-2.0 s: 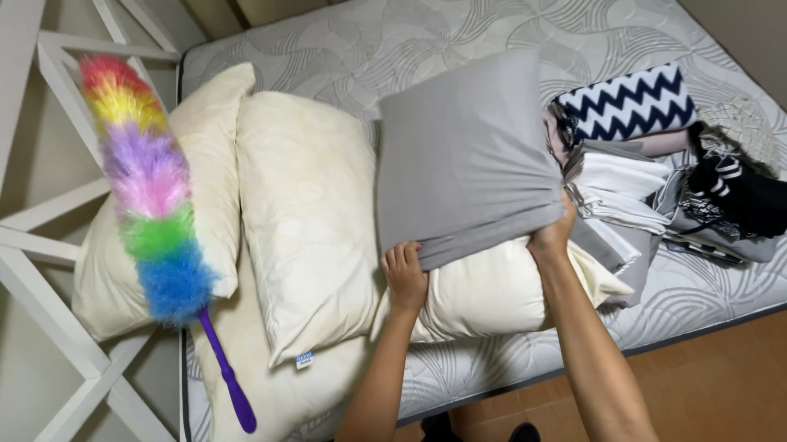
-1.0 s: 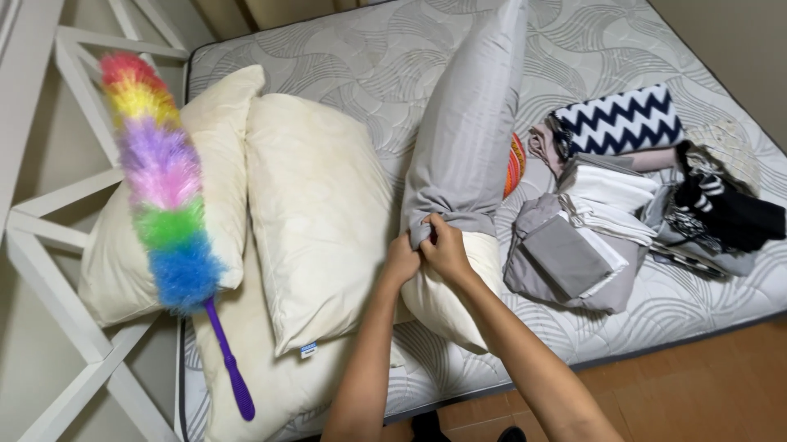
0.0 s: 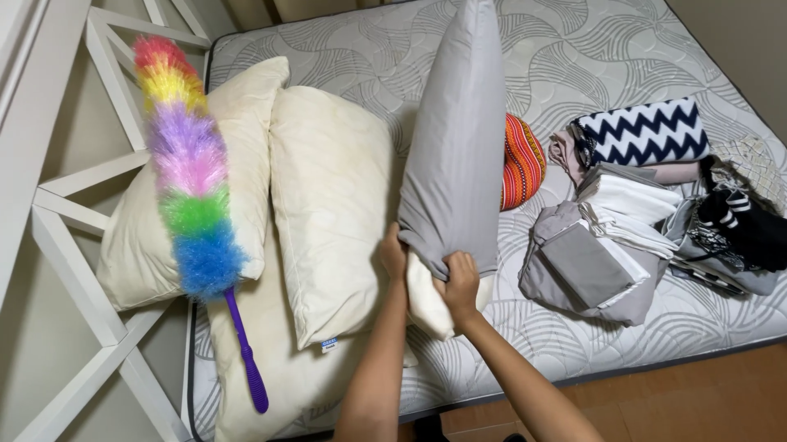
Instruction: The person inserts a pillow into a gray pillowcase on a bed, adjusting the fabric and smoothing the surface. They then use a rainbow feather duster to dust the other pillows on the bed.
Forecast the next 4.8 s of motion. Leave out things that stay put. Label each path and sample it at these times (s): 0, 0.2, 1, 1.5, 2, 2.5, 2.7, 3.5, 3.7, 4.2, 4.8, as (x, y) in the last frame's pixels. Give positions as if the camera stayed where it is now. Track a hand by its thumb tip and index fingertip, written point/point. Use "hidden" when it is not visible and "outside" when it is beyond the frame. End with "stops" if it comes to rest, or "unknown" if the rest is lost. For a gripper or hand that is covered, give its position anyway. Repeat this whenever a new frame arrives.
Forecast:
gray pillowcase: (455, 150) (472, 158) (467, 165) (426, 176) (410, 170) (419, 158) (430, 151) (551, 141) (553, 145) (507, 163) (480, 181)
cream pillow: (437, 295) (456, 302) (459, 228) (474, 277) (452, 264) (457, 255) (482, 242) (553, 284) (540, 291) (498, 316) (479, 314)
left hand: (398, 233)/(397, 228) (422, 265)/(416, 252) (419, 253)/(409, 237) (384, 259)/(385, 250) (348, 283)/(320, 267) (439, 201)/(432, 195) (464, 170)/(456, 175) (527, 205)/(532, 188) (547, 217)/(557, 203) (484, 270)/(464, 258) (466, 293)/(448, 278)
right hand: (435, 271)/(445, 267) (452, 261)/(458, 257) (447, 307)/(455, 298) (482, 326)/(533, 305) (500, 271)/(504, 254) (500, 256)/(516, 241) (534, 229)/(548, 216) (551, 255)/(553, 238) (527, 232)/(529, 221) (487, 281)/(474, 268) (506, 279)/(514, 265)

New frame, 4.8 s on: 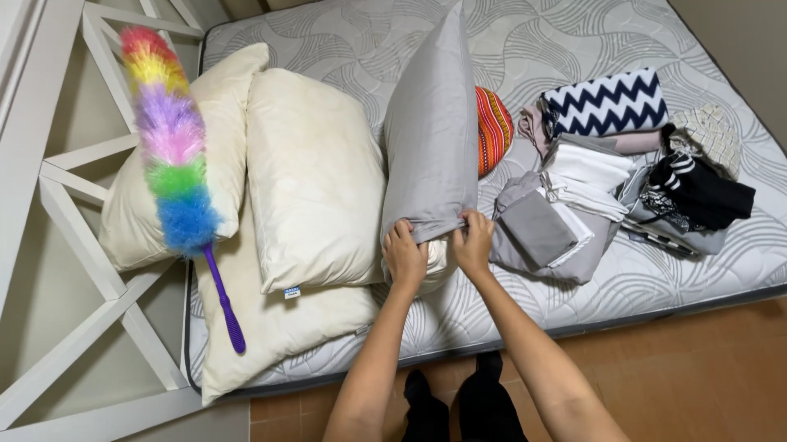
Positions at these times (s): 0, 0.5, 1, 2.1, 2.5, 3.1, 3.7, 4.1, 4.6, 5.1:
gray pillowcase: (433, 141) (423, 149) (411, 176) (441, 127) (473, 173) (514, 265) (524, 265) (515, 254) (589, 240) (637, 239)
cream pillow: (434, 258) (434, 217) (428, 230) (496, 228) (573, 148) (589, 230) (610, 241) (591, 219) (719, 137) outside
left hand: (425, 241)/(408, 227) (459, 242)/(428, 221) (433, 283)/(424, 277) (466, 211)/(465, 214) (549, 139)/(541, 130) (582, 214)/(546, 231) (547, 203)/(535, 194) (542, 231)/(496, 198) (532, 268)/(439, 183) (604, 242)/(503, 193)
right hand: (457, 227)/(464, 215) (442, 242)/(445, 234) (413, 300)/(409, 290) (528, 192)/(525, 176) (620, 92)/(609, 66) (568, 134)/(565, 114) (585, 229)/(580, 165) (574, 193)/(583, 183) (621, 105)/(616, 92) (644, 64)/(626, 60)

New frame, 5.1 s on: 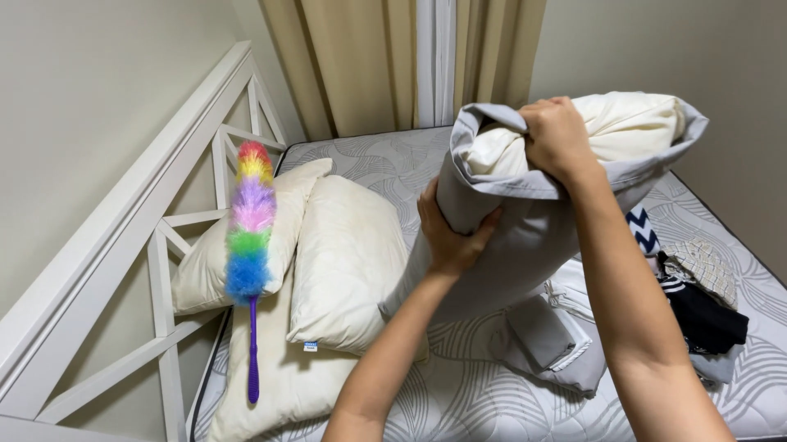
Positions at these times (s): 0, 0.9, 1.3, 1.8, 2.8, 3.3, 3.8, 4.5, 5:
gray pillowcase: (523, 221) (443, 271) (469, 263) (483, 259) (467, 240) (464, 254) (459, 256) (488, 242) (483, 220)
cream pillow: (578, 133) (473, 186) (503, 176) (524, 182) (502, 173) (494, 188) (485, 181) (500, 173) (489, 146)
left hand: (498, 215)/(439, 178) (425, 227)/(415, 216) (442, 213)/(417, 207) (435, 219)/(402, 207) (382, 159)/(382, 162) (393, 162)/(393, 165) (439, 194)/(427, 186) (445, 231)/(438, 221) (448, 209)/(442, 204)
right hand: (521, 131)/(512, 129) (446, 213)/(448, 201) (472, 215)/(467, 191) (479, 200)/(478, 190) (442, 193)/(446, 201) (415, 173)/(403, 186) (406, 173)/(395, 181) (423, 194)/(417, 194) (429, 185)/(424, 190)

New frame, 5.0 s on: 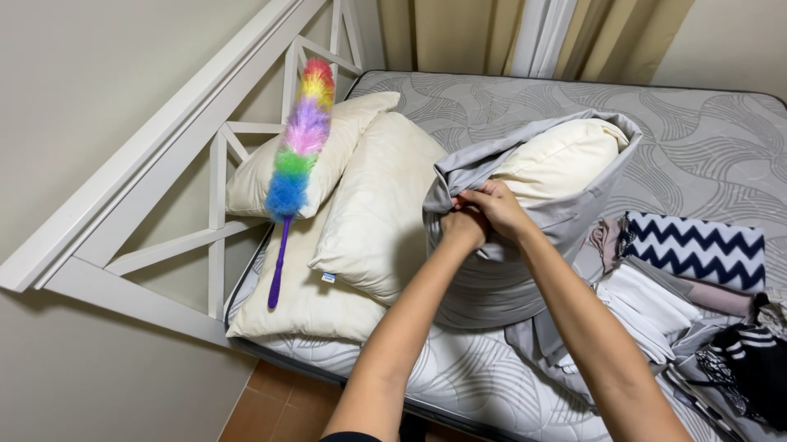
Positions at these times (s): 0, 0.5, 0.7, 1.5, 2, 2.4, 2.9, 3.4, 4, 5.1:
gray pillowcase: (516, 246) (507, 241) (512, 236) (508, 240) (517, 240) (522, 237) (519, 233) (521, 243) (492, 238) (505, 244)
cream pillow: (553, 162) (554, 168) (560, 169) (564, 168) (560, 158) (601, 159) (633, 169) (601, 168) (575, 164) (561, 227)
left hand: (483, 219)/(479, 210) (462, 206)/(456, 203) (452, 194)/(446, 188) (458, 217)/(450, 208) (474, 224)/(468, 201) (501, 222)/(492, 189) (568, 249)/(577, 220) (526, 224)/(528, 214) (480, 206)/(473, 209) (541, 227)/(538, 201)
right hand: (463, 191)/(456, 195) (468, 196)/(464, 204) (469, 195)/(461, 190) (463, 208)/(471, 196) (476, 190)/(472, 185) (525, 147)/(526, 159) (566, 154)/(568, 165) (535, 167)/(537, 171) (549, 163)/(542, 173) (635, 164)/(604, 160)

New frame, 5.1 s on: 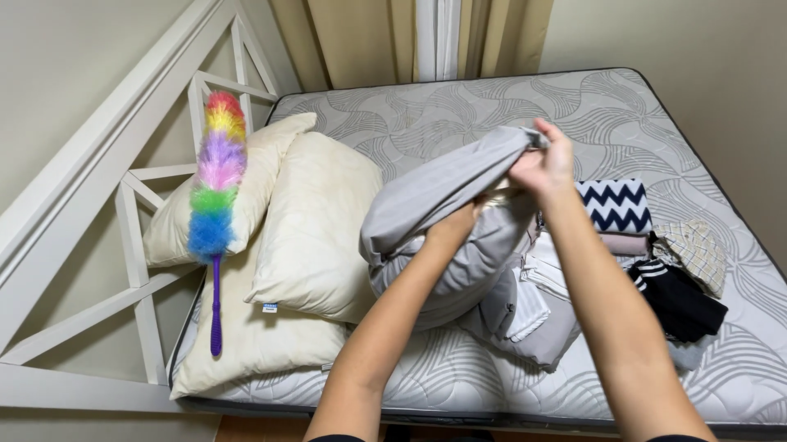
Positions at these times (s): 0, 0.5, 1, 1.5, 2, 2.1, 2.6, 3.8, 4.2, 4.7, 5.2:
gray pillowcase: (445, 223) (438, 219) (428, 219) (425, 220) (444, 205) (440, 204) (449, 191) (442, 188) (450, 185) (442, 188) (435, 189)
cream pillow: (489, 196) hidden hidden hidden hidden (436, 195) (460, 182) (466, 176) (458, 178) (450, 180) (443, 179)
left hand: (474, 201)/(466, 178) (478, 188)/(472, 164) (495, 198)/(484, 183) (489, 204)/(479, 185) (453, 221)/(441, 203) (436, 224)/(424, 212) (431, 245)/(434, 236) (398, 209)/(387, 205) (424, 230)/(418, 227) (385, 244)/(375, 217) (391, 232)/(397, 225)
right hand: (532, 125)/(507, 127) (508, 187)/(501, 183) (492, 209)/(491, 208) (503, 196)/(502, 194) (500, 157)/(509, 140) (498, 152)/(508, 134) (392, 179)/(388, 186) (411, 197)/(409, 188) (402, 213)/(394, 196) (401, 209)/(399, 198) (398, 202)/(407, 210)

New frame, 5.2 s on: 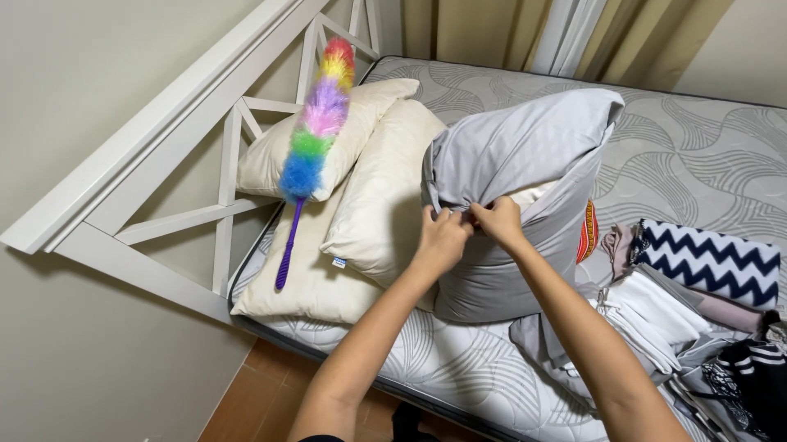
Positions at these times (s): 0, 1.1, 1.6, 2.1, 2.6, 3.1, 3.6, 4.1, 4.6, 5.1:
gray pillowcase: (519, 203) (508, 202) (510, 204) (516, 209) (502, 208) (516, 224) (516, 229) (494, 227) (479, 234) (492, 237)
cream pillow: (531, 194) (503, 206) (519, 205) hidden hidden hidden hidden hidden hidden hidden
left hand: (458, 234)/(467, 229) (437, 232)/(441, 190) (448, 238)/(449, 189) (465, 240)/(468, 204) (516, 257)/(512, 253) (530, 246)/(524, 243) (604, 229)/(622, 213) (576, 230)/(592, 212) (564, 236)/(557, 232) (581, 251)/(572, 252)
right hand: (473, 204)/(479, 215) (438, 205)/(440, 214) (460, 227)/(472, 229) (560, 179)/(541, 175) (551, 194)/(562, 195) (614, 209)/(631, 190) (650, 198)/(651, 190) (644, 229)/(637, 220) (619, 230)/(625, 198) (643, 207)/(641, 204)

